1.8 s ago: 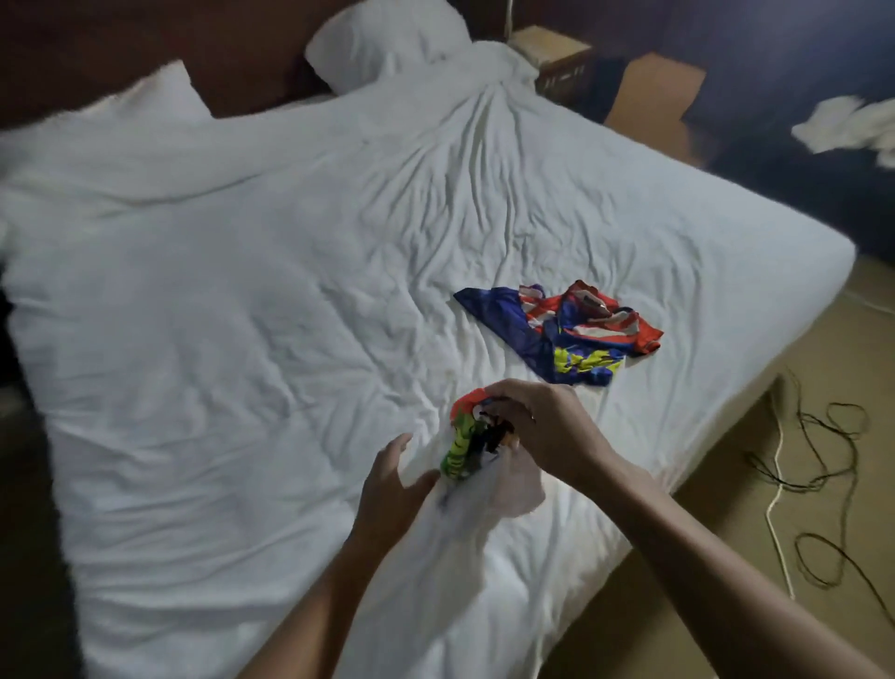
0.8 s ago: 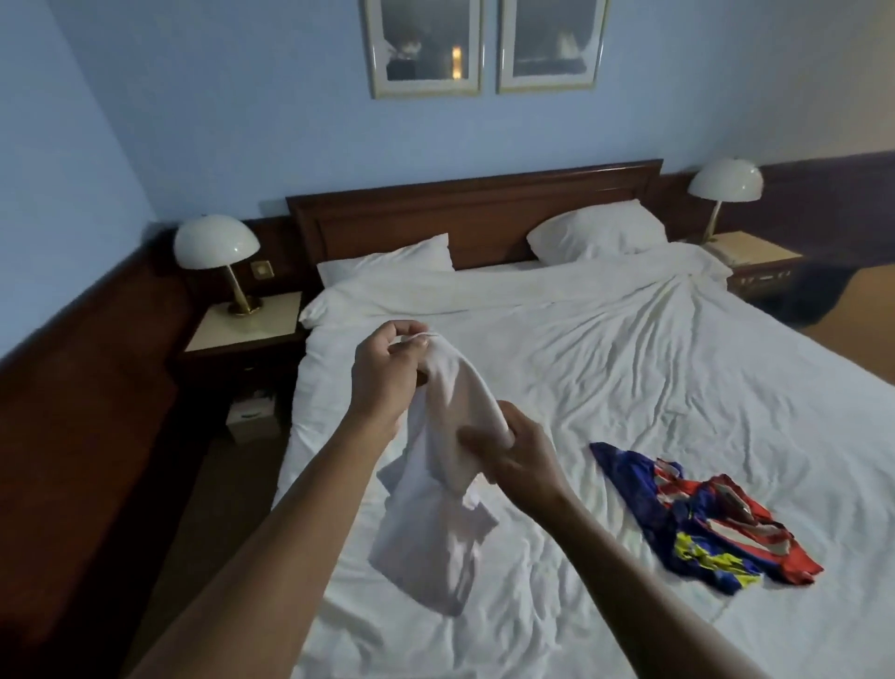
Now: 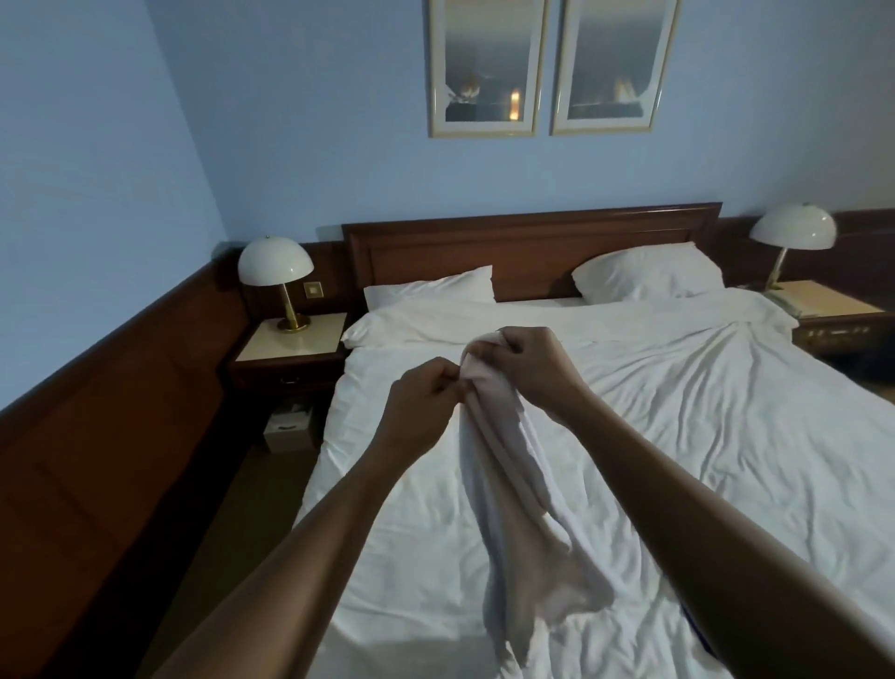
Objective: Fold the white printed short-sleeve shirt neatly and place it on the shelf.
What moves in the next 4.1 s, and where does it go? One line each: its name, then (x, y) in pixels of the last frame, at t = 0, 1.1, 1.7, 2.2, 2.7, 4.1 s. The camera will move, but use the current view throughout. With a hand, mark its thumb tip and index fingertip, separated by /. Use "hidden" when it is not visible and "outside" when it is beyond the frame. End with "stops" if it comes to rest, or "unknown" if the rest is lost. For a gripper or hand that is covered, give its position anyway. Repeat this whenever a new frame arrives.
white printed short-sleeve shirt: (520, 511) (426, 444) (505, 474) (458, 450) (440, 481) (473, 465)
left hand: (464, 384)/(465, 389) (325, 319)/(344, 305) (466, 377)/(453, 362) (424, 315)/(417, 327) (320, 311)/(304, 322) (418, 394)/(396, 400)
right hand: (470, 345)/(502, 367) (541, 402)/(559, 401) (482, 343)/(460, 318) (501, 368)/(492, 374) (535, 397)/(557, 406) (535, 333)/(537, 338)

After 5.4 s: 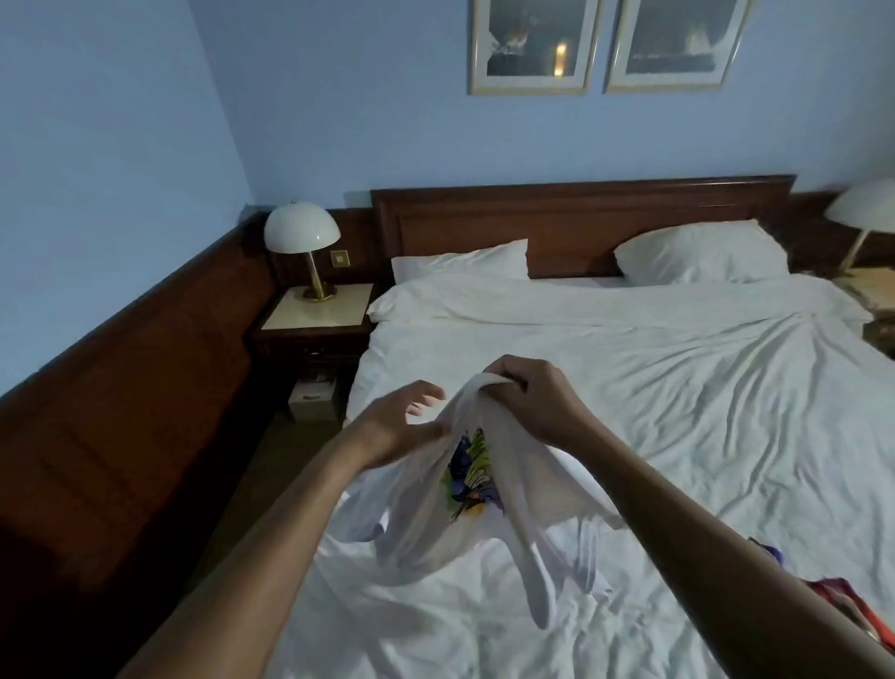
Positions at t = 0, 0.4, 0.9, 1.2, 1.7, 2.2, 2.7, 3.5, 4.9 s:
white printed short-sleeve shirt: (478, 490) (497, 505) (481, 387) (483, 300) (489, 459) (484, 580) (483, 578) (499, 590) (457, 601)
left hand: (447, 428)/(439, 407) (414, 460)/(397, 466) (370, 302)/(376, 298) (370, 235)/(383, 222) (362, 520)/(381, 504) outside outside outside outside
right hand: (490, 387)/(482, 391) (536, 426)/(546, 425) (617, 316)/(616, 309) (640, 274)/(628, 264) (637, 521)/(615, 511) outside outside outside outside/(458, 660)

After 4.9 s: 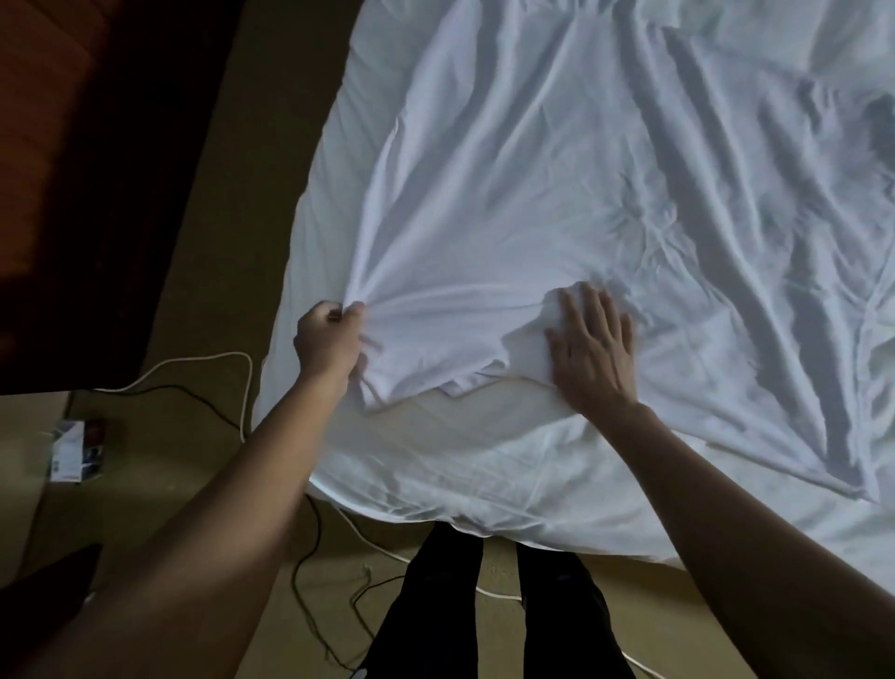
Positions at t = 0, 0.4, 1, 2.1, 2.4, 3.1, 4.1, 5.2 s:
white printed short-sleeve shirt: (601, 224) (637, 215) (629, 220) (650, 248) (657, 225) (615, 212) (636, 198) (643, 271)
left hand: (357, 303)/(354, 320) (512, 251)/(515, 207) (590, 207)/(601, 157) (719, 53)/(716, 45) (655, 71)/(657, 42) (484, 11)/(458, 19) outside (544, 158)/(573, 141)
right hand: (554, 333)/(568, 295) (555, 254)/(576, 210) (757, 211)/(799, 175) outside (779, 104)/(799, 59) (648, 8)/outside (790, 115)/(800, 98) (863, 256)/(855, 238)

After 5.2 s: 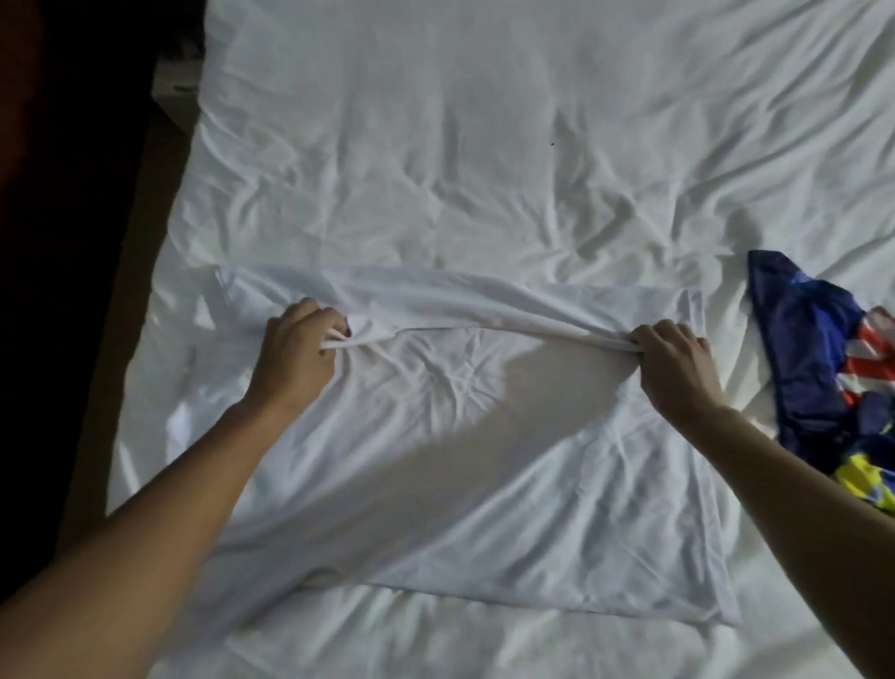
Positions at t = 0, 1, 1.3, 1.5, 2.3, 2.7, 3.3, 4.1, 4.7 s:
white printed short-sleeve shirt: (447, 434) (452, 434) (456, 438) (452, 439) (457, 437) (470, 450) (455, 440) (436, 434) (432, 432)
left hand: (318, 358)/(339, 339) (332, 415)/(359, 388) (363, 412)/(372, 383) (369, 408)/(388, 385) (406, 386)/(429, 373) (471, 379)/(478, 344) (445, 345)/(432, 307) (334, 281)/(331, 282) (424, 340)/(420, 296)
right hand: (657, 362)/(642, 348) (679, 353)/(703, 349) (690, 375)/(711, 374) (699, 380)/(715, 385) (686, 401)/(674, 392) (619, 398)/(617, 352) (617, 359)/(633, 319) (536, 287)/(534, 287) (597, 332)/(607, 296)

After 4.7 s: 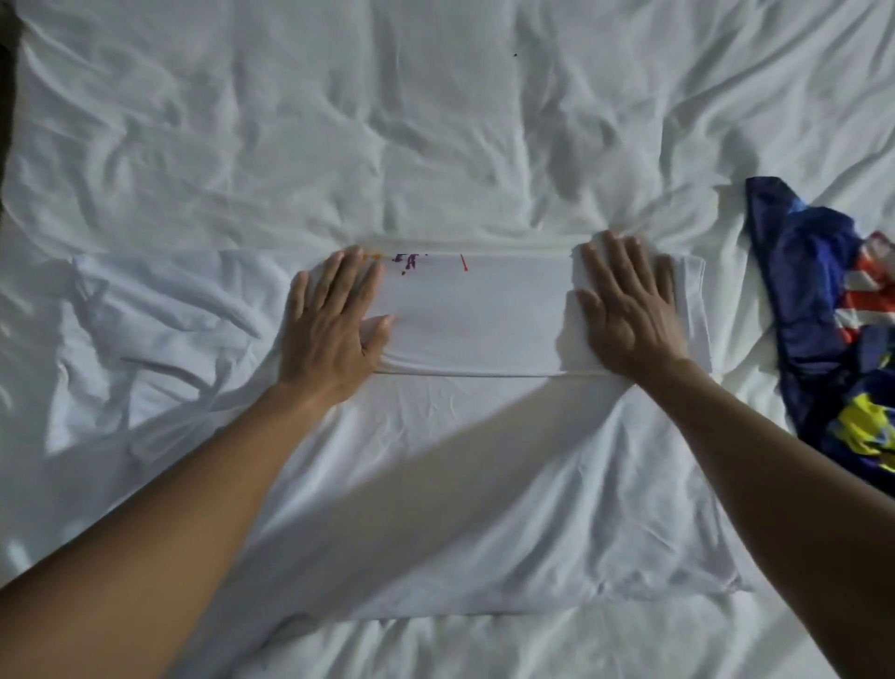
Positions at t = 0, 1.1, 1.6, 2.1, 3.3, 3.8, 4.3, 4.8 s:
white printed short-sleeve shirt: (406, 427) (362, 450) (363, 438) (363, 443) (374, 439) (388, 437) (401, 391) (410, 371)
left hand: (383, 318)/(371, 264) (114, 375)/(146, 323) (140, 292)/(146, 303) (131, 322)/(133, 323) (245, 606)/(212, 539) (234, 655)/(262, 589) (184, 407)/(190, 385) (393, 402)/(400, 373)
right hand: (586, 288)/(594, 244) (234, 353)/(228, 361) (277, 304)/(294, 310) (313, 285)/(323, 300) (375, 525)/(383, 461) (512, 598)/(491, 520) (637, 420)/(626, 401) (698, 378)/(692, 385)

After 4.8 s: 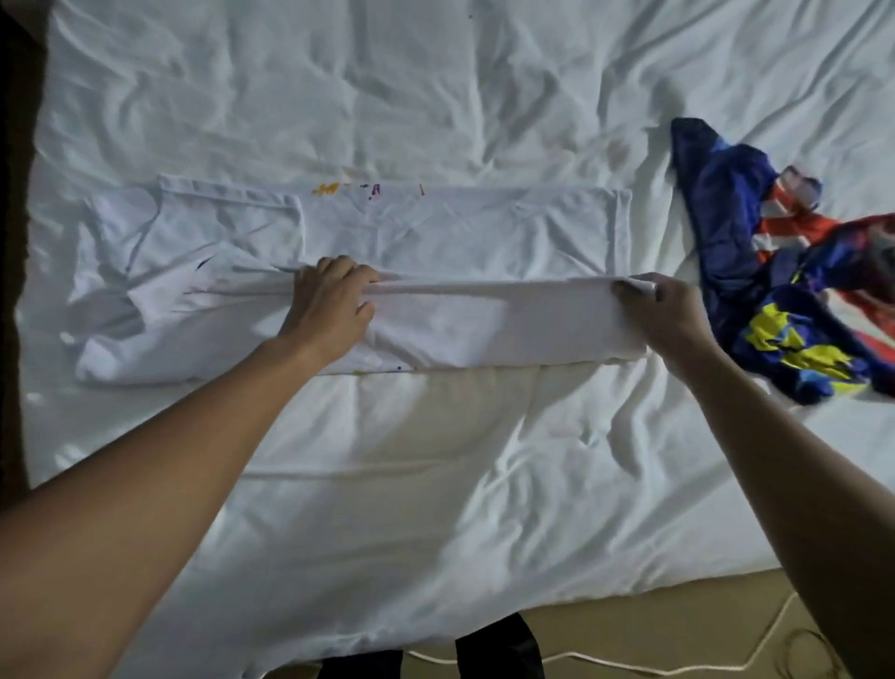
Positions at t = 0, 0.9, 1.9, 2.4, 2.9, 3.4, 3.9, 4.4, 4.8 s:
white printed short-sleeve shirt: (375, 280) (393, 285) (393, 288) (405, 284) (367, 279) (371, 276) (353, 283) (299, 275) (301, 255)
left hand: (361, 309)/(368, 285) (403, 223)/(398, 217) (402, 225)/(397, 193) (406, 273)/(399, 277) (441, 313)/(437, 269) (332, 313)/(335, 263) (119, 328)/(117, 330) (170, 272)/(159, 260) (60, 244)/(74, 253)
right hand: (621, 285)/(619, 295) (617, 192)/(633, 211) (552, 215)/(565, 174) (599, 259)/(606, 259) (471, 312)/(472, 270) (503, 284)/(504, 239) (222, 279)/(245, 250) (220, 181)/(232, 189) (252, 271)/(211, 256)

